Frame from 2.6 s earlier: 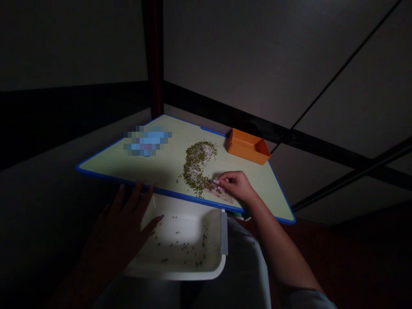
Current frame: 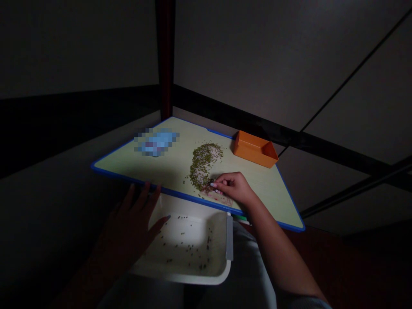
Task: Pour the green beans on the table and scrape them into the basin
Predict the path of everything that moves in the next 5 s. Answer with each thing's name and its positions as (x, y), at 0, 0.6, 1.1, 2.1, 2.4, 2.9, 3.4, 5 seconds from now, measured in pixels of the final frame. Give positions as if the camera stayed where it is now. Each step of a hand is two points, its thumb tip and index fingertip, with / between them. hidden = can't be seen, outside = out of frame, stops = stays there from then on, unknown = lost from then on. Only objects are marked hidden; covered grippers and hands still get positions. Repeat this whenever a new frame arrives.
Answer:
small pink plastic scraper card: (218, 195) (215, 195) (208, 194) (214, 191) (213, 192) (211, 193) (213, 192) (244, 193)
right hand: (213, 185)/(214, 188) (211, 184)/(212, 187) (204, 185)/(208, 186) (210, 183)/(214, 187) (210, 182)/(213, 186) (206, 183)/(208, 186) (208, 181)/(211, 186) (241, 183)/(244, 188)

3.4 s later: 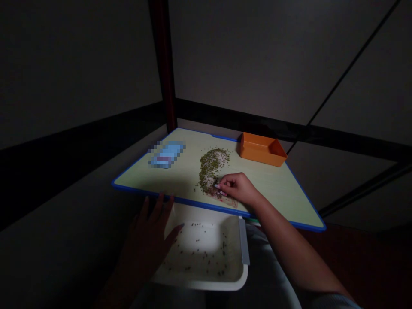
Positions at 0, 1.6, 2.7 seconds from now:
small pink plastic scraper card: (223, 197) (254, 195) (255, 197)
right hand: (217, 187)/(220, 191) (249, 185)/(253, 190) (250, 191)/(253, 193)

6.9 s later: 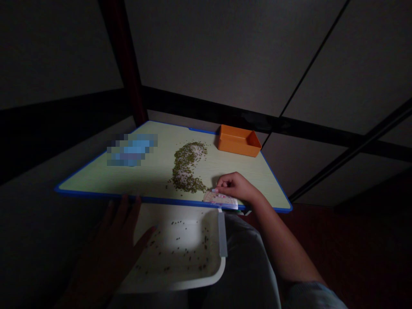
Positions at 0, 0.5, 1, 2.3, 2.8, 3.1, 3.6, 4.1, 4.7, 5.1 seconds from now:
small pink plastic scraper card: (220, 199) (219, 196) (219, 195) (227, 182) (218, 175) (213, 181) (219, 185) (226, 191) (226, 197) (225, 196)
right hand: (213, 192)/(219, 194) (213, 190)/(220, 192) (213, 189)/(220, 192) (226, 173)/(229, 178) (220, 168)/(219, 169) (214, 174)/(213, 173) (219, 177)/(217, 178) (220, 183)/(226, 186) (218, 191)/(224, 192) (219, 190)/(224, 191)

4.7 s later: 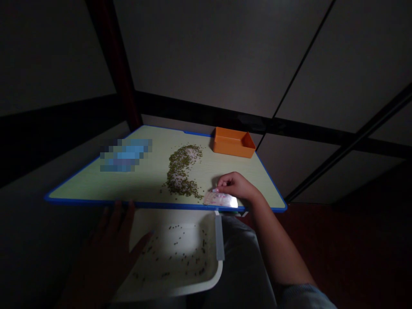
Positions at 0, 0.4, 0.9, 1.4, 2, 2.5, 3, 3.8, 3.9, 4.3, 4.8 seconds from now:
small pink plastic scraper card: (221, 199) (219, 198) (218, 198) (219, 196) (219, 194) (221, 186) (221, 181) (215, 192) (216, 194) (216, 198) (217, 199)
right hand: (213, 193)/(219, 194) (213, 192)/(219, 193) (212, 193)/(218, 194) (213, 190)/(220, 192) (214, 187)/(222, 190) (221, 177)/(225, 181) (222, 172)/(223, 175) (211, 185)/(211, 186) (211, 187)/(212, 188) (211, 190)/(213, 191) (210, 191)/(213, 194)

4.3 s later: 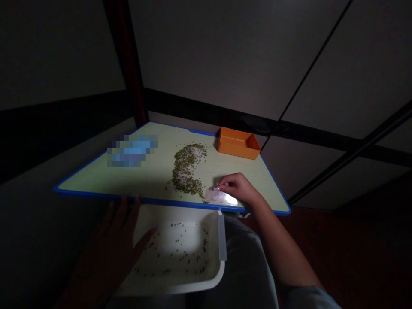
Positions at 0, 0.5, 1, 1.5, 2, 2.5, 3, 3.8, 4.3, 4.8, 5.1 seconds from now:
small pink plastic scraper card: (221, 197) (221, 199) (221, 199) (222, 195) (222, 190) (223, 194) (220, 195) (220, 191) (222, 186) (218, 183) (214, 187)
right hand: (215, 189)/(217, 191) (215, 191)/(217, 193) (215, 191)/(220, 194) (216, 187)/(220, 190) (220, 180)/(223, 185) (218, 185)/(222, 189) (215, 187)/(219, 191) (219, 181)/(222, 186) (223, 177)/(226, 182) (218, 176)/(220, 179) (214, 180)/(215, 182)

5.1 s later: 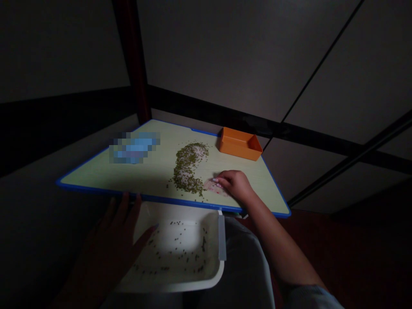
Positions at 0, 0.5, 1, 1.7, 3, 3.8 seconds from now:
small pink plastic scraper card: (215, 187) (219, 194) (221, 198) (221, 198) (217, 197) (215, 198)
right hand: (215, 179)/(216, 182) (216, 186)/(216, 188) (216, 190)/(217, 191) (215, 191)/(218, 193) (214, 191)/(217, 194) (211, 190)/(214, 193)

